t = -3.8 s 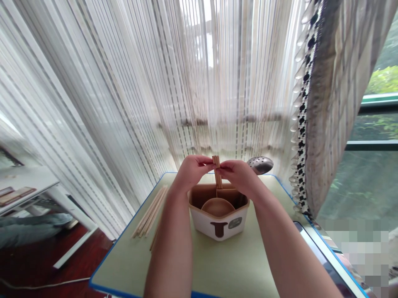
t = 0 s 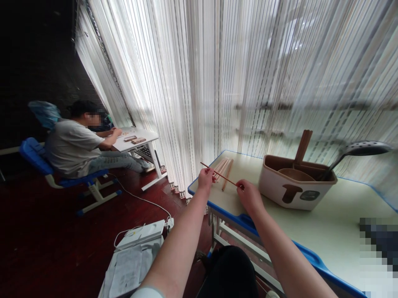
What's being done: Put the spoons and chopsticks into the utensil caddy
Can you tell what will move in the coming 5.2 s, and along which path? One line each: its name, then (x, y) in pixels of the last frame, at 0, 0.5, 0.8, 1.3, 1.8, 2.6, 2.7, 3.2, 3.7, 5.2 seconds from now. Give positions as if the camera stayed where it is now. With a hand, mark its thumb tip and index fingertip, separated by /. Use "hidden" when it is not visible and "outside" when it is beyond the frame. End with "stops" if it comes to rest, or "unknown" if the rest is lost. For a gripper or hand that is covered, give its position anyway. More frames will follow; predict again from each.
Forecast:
brown wooden chopstick: (221, 175) (219, 172) (221, 175) (228, 178) (255, 164) (320, 125) (322, 127) (328, 123) (320, 120) (308, 143)
left hand: (213, 168)/(212, 169) (213, 168)/(214, 169) (214, 168)/(215, 169) (225, 174)/(226, 176) (257, 148)/(255, 148) (330, 111)/(325, 108) (329, 115)/(325, 111) (327, 119)/(323, 115) (327, 119)/(323, 115) (317, 125)/(312, 124)
right hand: (240, 187)/(235, 185) (241, 187)/(236, 186) (240, 186)/(236, 184) (234, 186)/(232, 188) (258, 170)/(252, 170) (317, 133)/(311, 139) (321, 133)/(316, 141) (329, 132)/(321, 138) (322, 134)/(315, 138) (309, 146)/(303, 151)

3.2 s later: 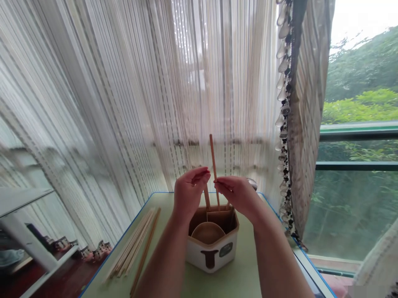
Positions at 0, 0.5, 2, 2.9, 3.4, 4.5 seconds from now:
brown wooden chopstick: (215, 174) (208, 173) (208, 194) (209, 196) (211, 197) hidden
left hand: (210, 175)/(208, 168) (210, 175)/(208, 169) (208, 178)/(206, 173) (209, 183)/(207, 179) stops
right hand: (216, 185)/(214, 190) (213, 187)/(210, 191) (211, 194)/(209, 200) (225, 186)/(222, 182) (240, 182)/(234, 174) (212, 183)/(209, 182)

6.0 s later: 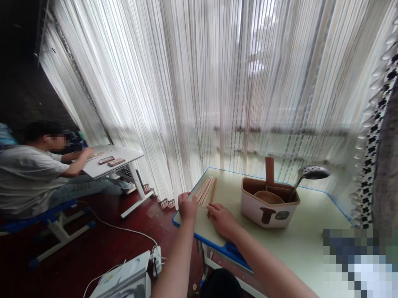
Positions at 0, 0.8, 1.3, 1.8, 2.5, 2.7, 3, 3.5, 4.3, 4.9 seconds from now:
brown wooden chopstick: (212, 197) (221, 204) (223, 200) (227, 202) (208, 200) (209, 205) (214, 219) (215, 215) (228, 215) (278, 188)
left hand: (193, 196)/(191, 193) (200, 198)/(199, 196) (198, 197)/(197, 193) (196, 196)/(196, 193) (197, 196)/(198, 194) (199, 198)/(200, 196) (202, 202)/(203, 199) (201, 199)/(201, 197) (224, 191)/(224, 186) (303, 170)/(297, 166)
right hand: (213, 215)/(206, 210) (217, 215)/(218, 213) (226, 215)/(227, 215) (230, 217)/(232, 222) (220, 222)/(222, 226) (219, 227)/(222, 232) (216, 229)/(217, 235) (216, 224)/(217, 231) (236, 228)/(232, 229) (297, 202)/(289, 199)

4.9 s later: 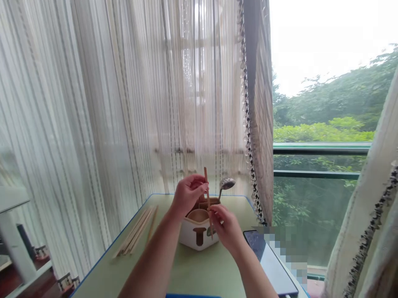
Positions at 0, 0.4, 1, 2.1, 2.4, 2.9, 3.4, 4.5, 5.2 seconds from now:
brown wooden chopstick: (208, 203) (201, 179) (198, 177) (201, 190) (202, 190) (203, 190) (202, 190) hidden hidden
left hand: (207, 185)/(206, 182) (196, 170)/(193, 167) (196, 169)/(195, 166) (198, 182)/(199, 180) (197, 183)/(197, 181) (199, 182)/(199, 181) (198, 183)/(198, 181) (128, 215)/(128, 211) (131, 230)/(133, 224)
right hand: (211, 214)/(208, 213) (208, 188)/(205, 190) (203, 187)/(202, 190) (202, 189)/(199, 190) (202, 190)/(201, 192) (202, 190)/(202, 190) (202, 192)/(202, 192) (146, 234)/(141, 238) (149, 254)/(149, 252)

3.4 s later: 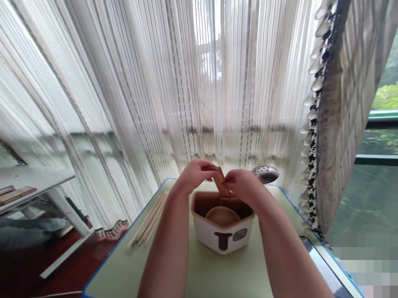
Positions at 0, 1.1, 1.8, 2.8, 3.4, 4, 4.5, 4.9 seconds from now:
brown wooden chopstick: (167, 219) (167, 219) (174, 218) (166, 233) (166, 245) (212, 225) (229, 166) (224, 161)
left hand: (219, 174)/(220, 170) (134, 208)/(136, 202) (140, 223)/(143, 215) (141, 218)/(143, 212) (147, 226)/(150, 218) (164, 217)/(165, 207) (227, 149)/(223, 140) (232, 147)/(228, 138)
right hand: (225, 184)/(224, 184) (148, 248)/(143, 249) (161, 253)/(163, 249) (160, 260)/(154, 253) (147, 263)/(149, 270) (201, 239)/(203, 243) (237, 184)/(234, 186) (232, 174)/(228, 174)

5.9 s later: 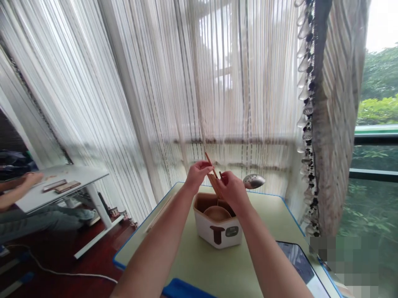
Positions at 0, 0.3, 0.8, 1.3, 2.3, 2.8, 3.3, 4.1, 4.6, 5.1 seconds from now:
brown wooden chopstick: (214, 173) (223, 181) (228, 184) (230, 187) hidden hidden hidden hidden hidden hidden
bunch of brown chopsticks: (215, 185) (223, 188) (224, 188) stops
pale bamboo chopstick: hidden hidden hidden hidden hidden hidden hidden hidden (159, 221) (170, 216)
left hand: (214, 167)/(213, 165) (222, 171)/(222, 171) (224, 171)/(223, 168) (226, 176)/(225, 173) (226, 178)/(225, 173) (226, 179)/(225, 176) (221, 180)/(220, 176) (193, 182)/(195, 178) (155, 208)/(155, 206) (159, 215)/(161, 213)
right hand: (219, 178)/(220, 177) (230, 176)/(228, 177) (230, 177)/(227, 175) (231, 177)/(227, 173) (229, 179)/(226, 180) (228, 180)/(227, 178) (229, 180)/(224, 179) (230, 187)/(227, 181) (163, 241)/(160, 231) (169, 233)/(172, 233)

